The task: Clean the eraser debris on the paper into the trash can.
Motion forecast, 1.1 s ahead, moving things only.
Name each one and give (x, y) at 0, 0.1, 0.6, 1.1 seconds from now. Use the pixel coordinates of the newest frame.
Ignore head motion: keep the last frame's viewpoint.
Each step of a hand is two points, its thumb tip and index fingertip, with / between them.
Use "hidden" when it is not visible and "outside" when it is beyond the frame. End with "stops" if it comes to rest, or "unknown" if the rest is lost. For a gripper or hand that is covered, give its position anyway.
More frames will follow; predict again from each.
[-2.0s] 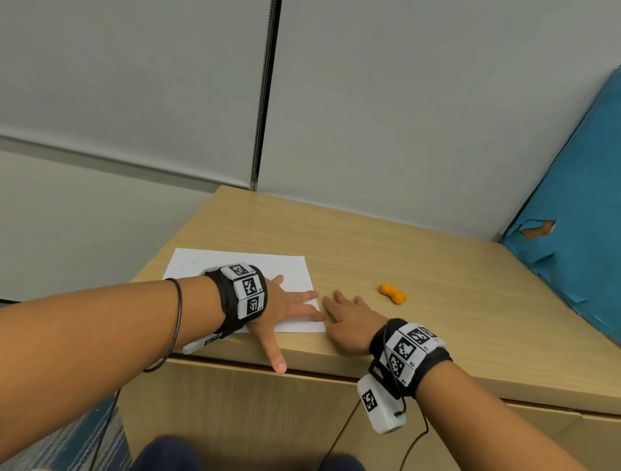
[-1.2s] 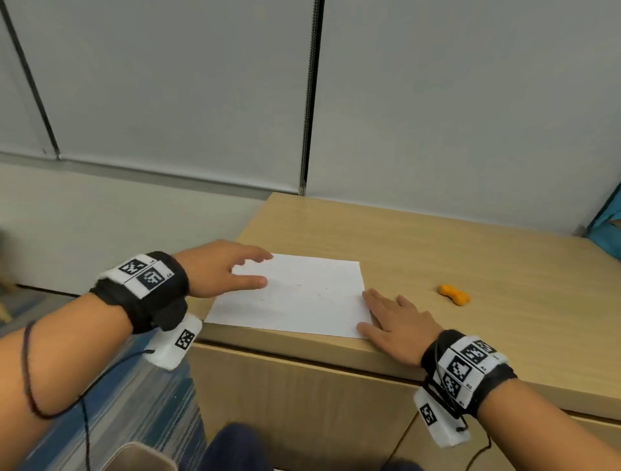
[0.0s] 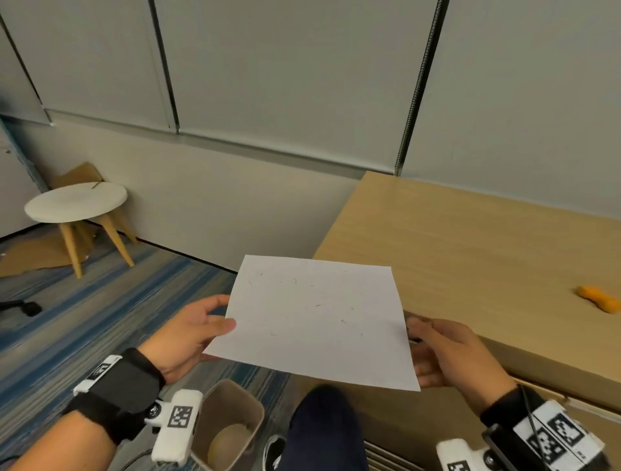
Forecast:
white sheet of paper: (315, 319) (309, 332) (267, 370) (240, 380)
left hand: (245, 322)/(244, 304) (233, 335)/(234, 315) (190, 370)/(196, 366) (163, 392)/(167, 403)
right hand: (410, 318)/(405, 341) (393, 327)/(385, 345) (342, 366)/(329, 359) (297, 378)/(286, 368)

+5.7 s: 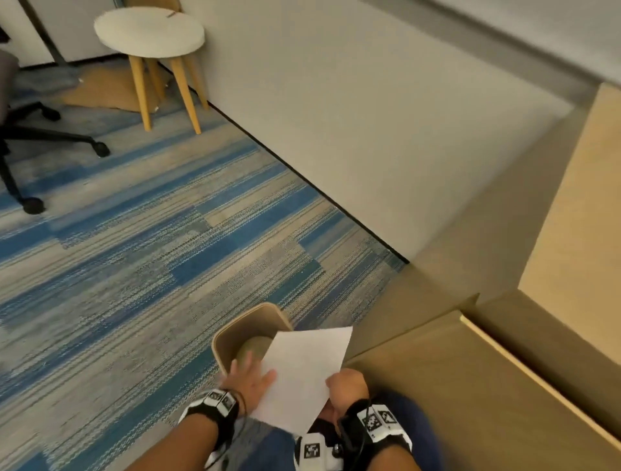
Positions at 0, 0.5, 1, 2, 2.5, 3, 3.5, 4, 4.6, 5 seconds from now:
white sheet of paper: (299, 374) (294, 367) (299, 372) (298, 344) (314, 327) (405, 357) (328, 413) (347, 387) outside outside
left hand: (284, 373)/(273, 349) (300, 376)/(297, 358) (277, 375)/(259, 356) (245, 330)/(241, 331) (208, 302)/(213, 309) (238, 273)/(238, 241) (320, 391)/(300, 333) (259, 326)/(250, 308) (541, 259)/(538, 188) outside
right hand: (314, 382)/(323, 386) (320, 390)/(326, 383) (321, 399)/(331, 384) (335, 369)/(318, 364) (418, 355)/(388, 358) (573, 397)/(528, 382) (383, 401)/(369, 419) (420, 387)/(396, 395) outside outside

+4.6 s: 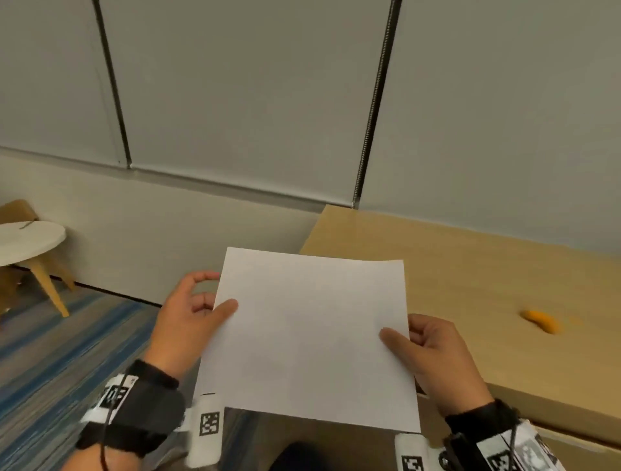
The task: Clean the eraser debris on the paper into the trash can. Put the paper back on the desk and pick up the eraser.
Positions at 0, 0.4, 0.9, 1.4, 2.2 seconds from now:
white sheet of paper: (311, 335) (404, 310) (420, 286) (429, 295) (440, 305)
orange bone-shaped eraser: (540, 320) (543, 315) (546, 311) (530, 295) (520, 303)
left hand: (231, 304)/(220, 281) (336, 274)/(341, 269) (361, 297)/(360, 271) (380, 302)/(377, 270) (380, 313)/(388, 276)
right hand: (383, 332)/(374, 325) (489, 330)/(501, 317) (538, 320)/(546, 314) (521, 310)/(527, 302) (509, 317)/(521, 312)

